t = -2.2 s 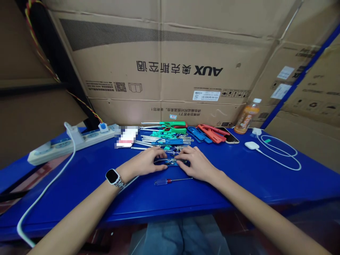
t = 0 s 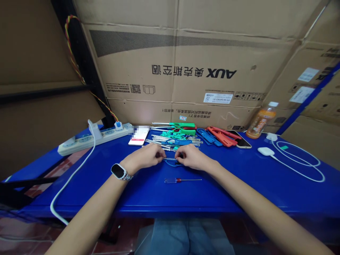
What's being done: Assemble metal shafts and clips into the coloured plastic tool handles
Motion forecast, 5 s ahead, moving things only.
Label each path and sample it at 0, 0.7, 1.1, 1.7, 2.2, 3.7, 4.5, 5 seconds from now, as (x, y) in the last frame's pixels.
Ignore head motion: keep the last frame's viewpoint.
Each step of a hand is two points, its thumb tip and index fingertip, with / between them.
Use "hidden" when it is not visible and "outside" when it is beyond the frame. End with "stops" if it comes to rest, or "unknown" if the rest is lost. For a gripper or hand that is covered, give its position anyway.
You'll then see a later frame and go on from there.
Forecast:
metal shaft with inner mechanism: (166, 159) (169, 161) (172, 161) (175, 161) (173, 160) (171, 160) (171, 160) (174, 160)
left hand: (161, 159)/(166, 160) (163, 159)/(166, 163) (165, 159)/(170, 163) (170, 165)/(171, 164) (168, 162)/(172, 160) stops

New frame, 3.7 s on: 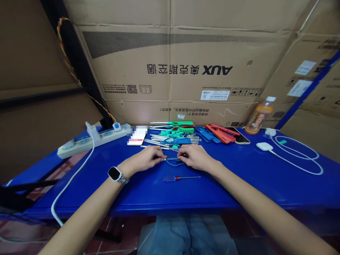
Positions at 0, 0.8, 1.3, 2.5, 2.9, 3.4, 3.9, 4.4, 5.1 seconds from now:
blue plastic handle base shell: (174, 162) (173, 162) (175, 163) (178, 163) (177, 162) (180, 160) stops
left hand: (165, 159)/(166, 164) (166, 159)/(165, 163) (166, 160)/(168, 164) (172, 162)/(173, 162) (173, 164)/(171, 161) (170, 154)/(171, 154) (167, 144)/(168, 147) (169, 145)/(171, 143) (171, 144)/(171, 144)
right hand: (180, 157)/(179, 159) (175, 157)/(173, 159) (179, 158)/(174, 160) (183, 158)/(179, 161) (178, 155)/(174, 157) (188, 147)/(183, 148) (180, 145)/(180, 147) (179, 143)/(180, 145) (179, 141)/(178, 143)

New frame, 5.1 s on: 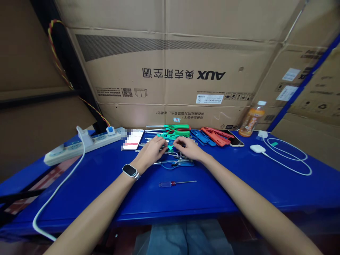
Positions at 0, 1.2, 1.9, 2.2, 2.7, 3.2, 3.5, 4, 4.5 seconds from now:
blue plastic handle base shell: (177, 164) (177, 164) (172, 166) (172, 166) (172, 167) hidden hidden hidden (170, 168)
green plastic trigger clip: (171, 147) (171, 150) (168, 163) (169, 163) (172, 164) (171, 163) (173, 164) stops
left hand: (166, 147)/(166, 148) (167, 149)/(173, 148) (165, 161)/(167, 164) (166, 162)/(167, 164) (167, 162)/(168, 164) (166, 164)/(168, 162) (166, 168)/(168, 170) (166, 168)/(167, 169) (164, 166)/(167, 162)
right hand: (175, 144)/(174, 147) (173, 150)/(175, 156) (180, 166)/(179, 171) (180, 165)/(179, 170) (180, 165)/(179, 170) (171, 164)/(172, 162) (172, 164)/(173, 164) (173, 164)/(173, 163) (175, 164)/(175, 164)

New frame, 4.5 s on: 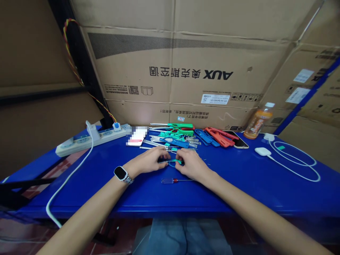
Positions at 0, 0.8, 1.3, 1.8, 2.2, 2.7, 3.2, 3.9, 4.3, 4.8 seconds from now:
blue plastic handle base shell: (173, 165) (173, 165) hidden hidden hidden (182, 164) (182, 164) (173, 164) stops
metal shaft with inner mechanism: hidden hidden hidden hidden hidden (165, 160) (165, 160) (157, 160) stops
blue plastic handle cover shell: hidden hidden hidden hidden hidden (205, 137) (201, 135) (174, 159) stops
left hand: (166, 163)/(170, 159) (170, 161)/(170, 164) (170, 161)/(169, 164) (170, 163)/(169, 164) (170, 162)/(169, 164) (170, 159)/(172, 161) (175, 167)/(174, 159) (166, 169)/(164, 157) (164, 166)/(163, 159) (163, 162)/(161, 160)
right hand: (178, 162)/(177, 162) (178, 162)/(178, 162) (178, 163)/(177, 162) (177, 163)/(177, 163) (177, 163)/(177, 164) (178, 143)/(178, 139) (182, 142)/(180, 139) (177, 164)/(175, 158) (178, 164)/(174, 157) (177, 165)/(172, 157)

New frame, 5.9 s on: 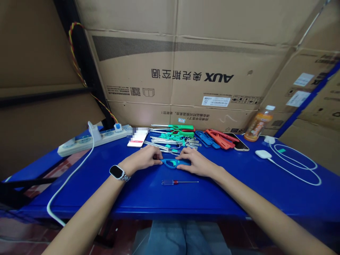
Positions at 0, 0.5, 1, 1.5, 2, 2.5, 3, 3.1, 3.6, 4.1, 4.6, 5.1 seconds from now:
blue plastic handle base shell: (174, 166) (176, 163) (177, 159) (179, 149) (167, 151) (160, 143) (163, 147) (164, 148) (165, 150) (172, 150) (173, 155) (173, 151)
metal shaft with inner mechanism: (160, 161) (157, 159) (157, 153) (157, 122) (168, 112) (178, 130) (184, 138) (185, 139) (183, 144) (196, 142) (198, 146) (198, 140)
green plastic trigger clip: (172, 164) (173, 158) (175, 153) (176, 146) hidden hidden hidden hidden hidden hidden hidden hidden
blue plastic handle cover shell: (175, 162) (176, 160) (177, 156) (181, 149) (168, 151) (160, 141) (163, 145) (163, 146) (165, 149) (172, 149) (173, 153) (173, 150)
small green collar ring: hidden hidden hidden hidden hidden hidden (194, 134) (199, 135) (196, 139) (184, 146) (179, 154) (179, 149)
left hand: (163, 163)/(161, 162) (164, 163)/(160, 160) (165, 156)/(163, 155) (175, 136)/(175, 144) (174, 128)/(175, 132) (166, 143)/(166, 143) (169, 148)/(171, 147) (170, 149)/(171, 150) (171, 152)/(171, 154) (178, 154)/(180, 155) (181, 158)/(182, 161) (181, 154)/(181, 155)
right hand: (177, 168)/(175, 160) (179, 165)/(180, 161) (179, 162)/(183, 163) (185, 145)/(183, 159) (180, 150)/(180, 158) (173, 150)/(174, 151) (190, 135)/(192, 138) (198, 134)/(198, 137) (198, 136)/(200, 138) (185, 145)/(187, 145) (180, 155)/(183, 153) (182, 147)/(182, 147)

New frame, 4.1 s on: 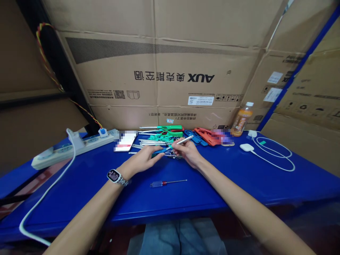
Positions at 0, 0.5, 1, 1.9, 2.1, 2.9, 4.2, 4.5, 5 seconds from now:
blue plastic handle base shell: (159, 152) (161, 156) (161, 153) (162, 156) (161, 153) (166, 162) (178, 167) (170, 168) (170, 168)
metal shaft with inner mechanism: (182, 142) (185, 146) (184, 139) (141, 116) (133, 124) (116, 167) (119, 172) stops
blue plastic handle cover shell: (159, 151) (160, 155) (161, 152) (162, 155) (162, 152) (166, 160) (178, 165) (170, 166) (170, 166)
small green collar ring: (171, 147) (165, 155) (165, 151) (151, 132) (148, 137) hidden hidden hidden hidden
small screwdriver with clear and red handle: (164, 183) (164, 183) (164, 183) (164, 183) (164, 183) (164, 183) (194, 140) (194, 140) (189, 140)
left hand: (165, 156)/(167, 156) (168, 159)/(169, 162) (167, 155)/(168, 156) (150, 129)/(158, 137) (148, 130)/(158, 137) (163, 166)/(166, 159) (182, 166)/(180, 164) (180, 156)/(178, 160) (174, 155)/(174, 150)
right hand: (171, 146)/(174, 146) (166, 156)/(170, 154) (167, 148)/(169, 148) (158, 155)/(156, 158) (164, 150)/(161, 157) (165, 165)/(164, 160) (188, 132)/(188, 143) (188, 132)/(189, 144) (184, 129)/(183, 141)

